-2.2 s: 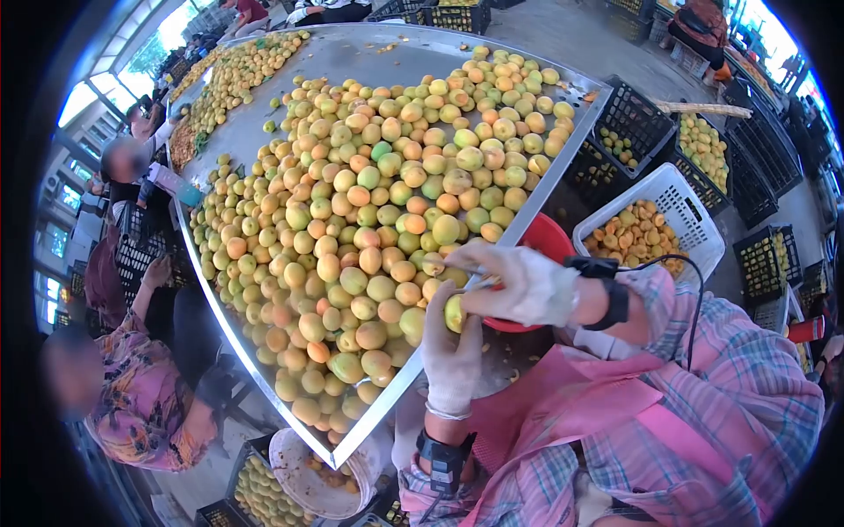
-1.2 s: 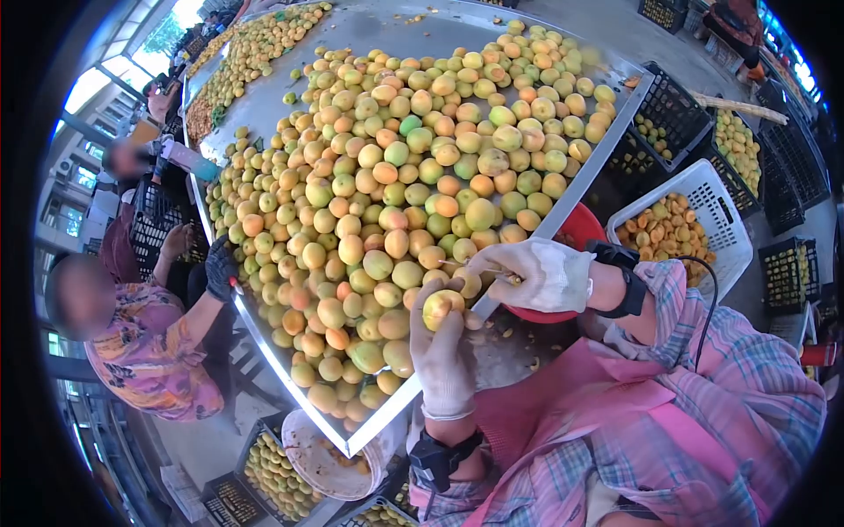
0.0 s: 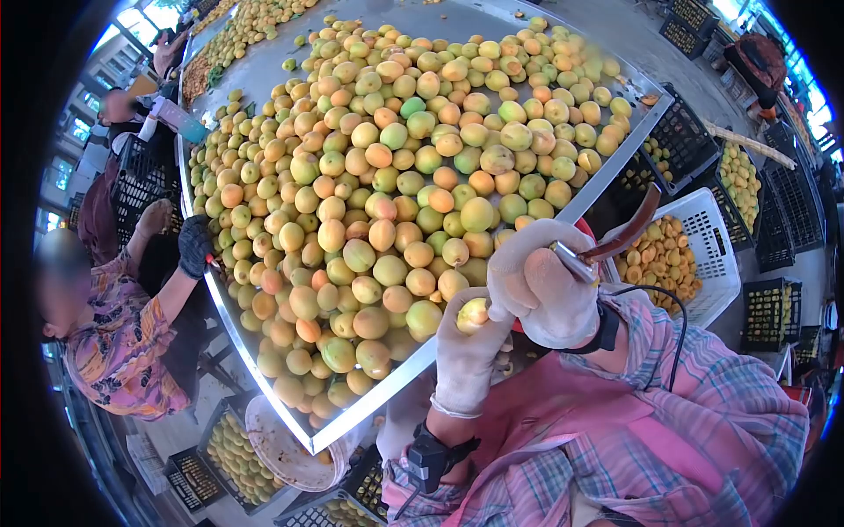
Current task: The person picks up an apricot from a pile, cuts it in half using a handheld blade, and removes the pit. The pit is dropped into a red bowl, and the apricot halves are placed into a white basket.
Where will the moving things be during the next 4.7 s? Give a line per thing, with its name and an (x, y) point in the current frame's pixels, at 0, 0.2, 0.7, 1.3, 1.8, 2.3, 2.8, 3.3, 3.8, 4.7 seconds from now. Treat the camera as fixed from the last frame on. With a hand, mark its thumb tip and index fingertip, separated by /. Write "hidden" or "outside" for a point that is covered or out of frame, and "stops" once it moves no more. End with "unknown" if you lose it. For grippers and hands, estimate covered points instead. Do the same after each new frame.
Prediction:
curved knife with red handle: (596, 250) (586, 273) (503, 303) (477, 372) (478, 350) (476, 386) (520, 322) (503, 227) (462, 273) (467, 271)
yellow-green apricot: (475, 316) (477, 315) hidden hidden hidden hidden hidden (465, 291) (462, 294) (456, 301)
left hand: (507, 306)/(494, 297) (510, 306)/(493, 297) (510, 320)/(483, 289) (503, 321)/(491, 300) (510, 333)/(488, 302) (512, 347)/(494, 310) (529, 348)/(517, 302) (466, 304)/(459, 269) (463, 307)/(449, 276) (464, 300)/(432, 276)
right hand: (518, 274)/(505, 269) (506, 288)/(491, 283) (452, 323)/(451, 315) (446, 336)/(477, 297) (454, 338)/(476, 307) (481, 343)/(491, 316) (517, 283)/(510, 274) (488, 271)/(474, 249) (458, 301)/(442, 280) (461, 299)/(437, 281)

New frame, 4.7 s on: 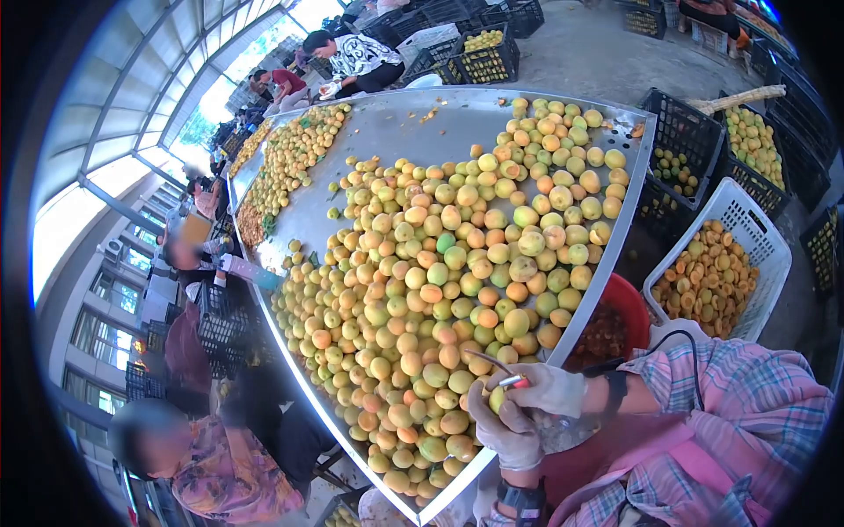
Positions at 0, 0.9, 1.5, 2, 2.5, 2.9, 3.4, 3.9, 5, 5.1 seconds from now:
curved knife with red handle: (508, 374) (509, 390) (517, 399) (576, 461) (597, 474) (620, 428) (620, 455) (763, 293) (516, 354) (514, 350)
yellow-green apricot: (500, 399) (506, 409) (510, 415) (569, 467) (579, 494) (566, 493) (614, 475) (757, 325) hidden hidden
left hand: (503, 399)/(481, 385) (496, 406)/(502, 390) (503, 422)/(510, 413) (554, 470)/(564, 456) (548, 491)/(582, 485) (529, 496)/(575, 479) (584, 480)/(618, 460) (576, 464)/(603, 444) (496, 422)/(493, 420) (498, 423)/(494, 418)
right hand: (506, 396)/(488, 386) (509, 415)/(496, 395) (513, 424)/(502, 402) (573, 488)/(554, 449) (598, 502)/(578, 482) (608, 456)/(600, 433) (626, 475)/(616, 460) (758, 318)/(748, 300) (519, 367)/(531, 354) (517, 359)/(532, 349)

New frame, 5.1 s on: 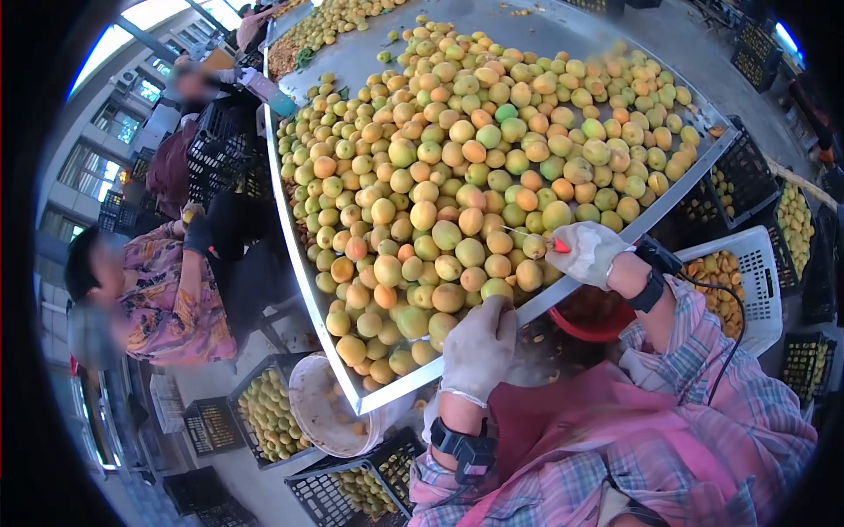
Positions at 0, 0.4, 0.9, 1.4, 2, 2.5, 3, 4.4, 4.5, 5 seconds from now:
curved knife with red handle: (549, 242) (570, 203) (557, 223) (556, 224) (550, 226) (549, 229) hidden (567, 222) (572, 220) (577, 229)
yellow apricot: hidden hidden hidden hidden hidden hidden hidden (534, 243) (543, 247) (550, 255)
left hand: (510, 314)/(506, 307) (507, 253)/(502, 220) (487, 265)/(481, 244) (508, 274)/(511, 257) (401, 352)/(413, 333) (367, 363)/(379, 345) (432, 337)/(445, 323) (545, 253)/(538, 238) (556, 257)/(535, 235) (570, 269)/(543, 237)
right hand: (550, 252)/(566, 251) (561, 210)/(571, 214) (554, 238)/(555, 224) (550, 235)/(558, 230) (548, 248)/(560, 248) (542, 254)/(553, 252) (542, 254)/(550, 247) (554, 244)/(536, 224) (562, 236)/(543, 223) (585, 242)/(563, 226)

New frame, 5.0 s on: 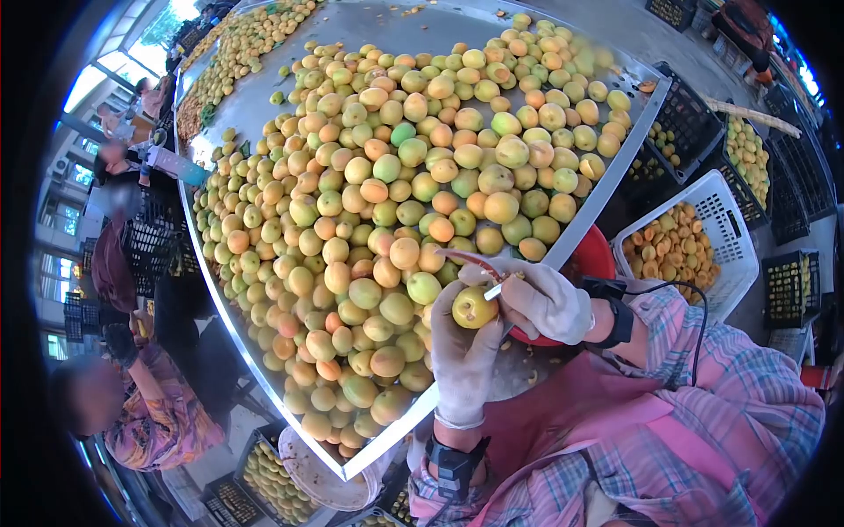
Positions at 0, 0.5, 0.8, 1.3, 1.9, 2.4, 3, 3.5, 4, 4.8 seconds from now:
curved knife with red handle: (496, 274) (497, 290) (493, 299) (491, 314) (491, 295) (503, 281) (505, 287) (509, 298) (504, 304) (498, 313)
yellow apricot: (473, 307) (485, 318) (486, 324) (482, 337) (479, 317) (474, 314) (489, 315) (476, 311) (455, 311) (435, 318)
left hand: (499, 321)/(463, 284) (513, 335)/(478, 291) (512, 339)/(484, 302) (509, 353)/(471, 310) (502, 326)/(476, 294) (501, 332)/(469, 288) (520, 334)/(484, 290) (504, 325)/(468, 285) (474, 331)/(452, 289) (456, 333)/(420, 292)
right hand: (508, 289)/(479, 274) (501, 310)/(485, 277) (497, 316)/(478, 282) (492, 331)/(474, 297) (500, 290)/(478, 318) (512, 286)/(481, 280) (503, 308)/(481, 273) (516, 283)/(545, 339) (509, 325)/(503, 304) (505, 319)/(518, 345)

